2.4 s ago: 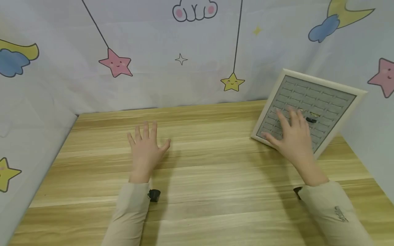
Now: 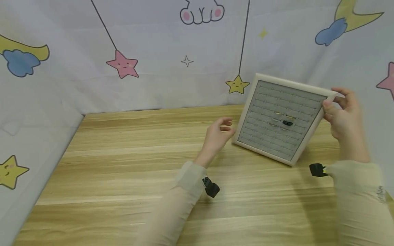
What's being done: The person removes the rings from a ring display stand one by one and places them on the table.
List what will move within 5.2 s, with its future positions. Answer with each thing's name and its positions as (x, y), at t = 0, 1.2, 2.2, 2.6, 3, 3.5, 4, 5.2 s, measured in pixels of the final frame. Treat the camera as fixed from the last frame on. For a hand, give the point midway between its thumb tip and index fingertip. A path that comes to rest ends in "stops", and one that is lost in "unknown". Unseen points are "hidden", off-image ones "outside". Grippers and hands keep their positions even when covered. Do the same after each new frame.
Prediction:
white framed ring display stand: (280, 119) (247, 123) stops
thin gold ring: (278, 113) hidden (239, 118) (220, 113) (191, 110) (152, 123) (133, 138) hidden
left hand: (231, 124) (241, 120) (235, 121) (218, 115) (189, 111) (152, 121) (133, 135) (135, 136)
right hand: (321, 95) (278, 93) (275, 94) stops

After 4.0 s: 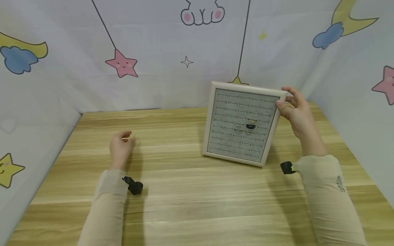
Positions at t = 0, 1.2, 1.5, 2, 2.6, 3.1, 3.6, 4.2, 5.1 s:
thin silver ring: (239, 125) (239, 125) (239, 125) (239, 125) (239, 125) (241, 125) (241, 126) (240, 127) (191, 119)
left hand: (132, 135) (134, 136) (152, 122) (206, 118) (234, 126) (237, 126) (237, 127) (236, 130) (190, 119)

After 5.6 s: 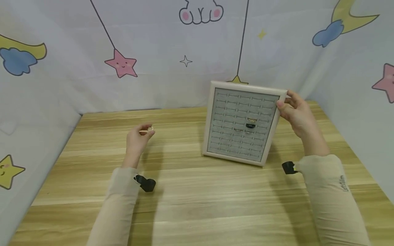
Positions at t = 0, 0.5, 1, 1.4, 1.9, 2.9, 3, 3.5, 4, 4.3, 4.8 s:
thin silver ring: (151, 128) (126, 143) stops
thin bronze ring: (238, 130) (238, 130) (238, 130) (238, 130) (238, 130) (238, 130) (238, 130) (239, 130) (239, 131) (239, 132) (222, 123)
left hand: (150, 128) (127, 140) (126, 143) (126, 142) (146, 124) (220, 123) (225, 126) (236, 131) (237, 132) (236, 133) (220, 124)

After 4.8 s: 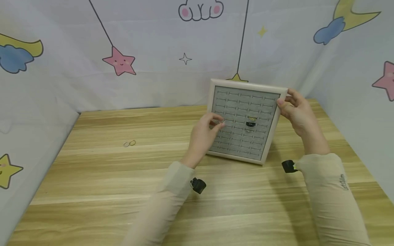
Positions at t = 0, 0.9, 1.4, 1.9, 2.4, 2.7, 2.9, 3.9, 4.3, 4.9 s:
thin bronze ring: (222, 122) (144, 131) (118, 142) (118, 147) stops
left hand: (220, 123) (145, 129) (118, 140) (117, 146) (117, 144) (115, 138) (118, 131) (195, 108) (226, 116) (244, 120)

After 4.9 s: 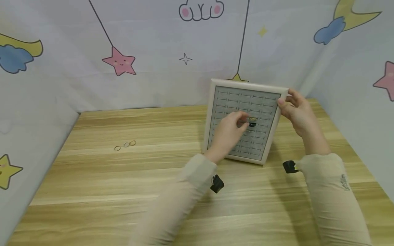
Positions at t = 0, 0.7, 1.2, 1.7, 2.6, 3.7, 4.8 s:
gold band ring: (252, 119) (253, 119) (254, 121) (244, 121) (175, 131) (142, 143) hidden
left hand: (245, 120) (250, 120) (250, 123) (240, 122) (173, 130) (142, 140) (164, 122)

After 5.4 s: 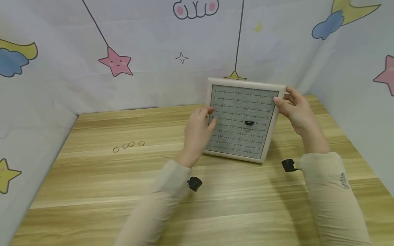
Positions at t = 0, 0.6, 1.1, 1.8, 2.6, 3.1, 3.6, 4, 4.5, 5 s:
wide black ring: (249, 123) (249, 123) (250, 123) (250, 124) (228, 117) (187, 114) (159, 126) (153, 136) (152, 140) (151, 140)
left hand: (212, 115) (243, 124) (247, 124) (247, 127) (228, 119) (187, 115) (159, 125) (152, 135) (151, 139) (151, 139)

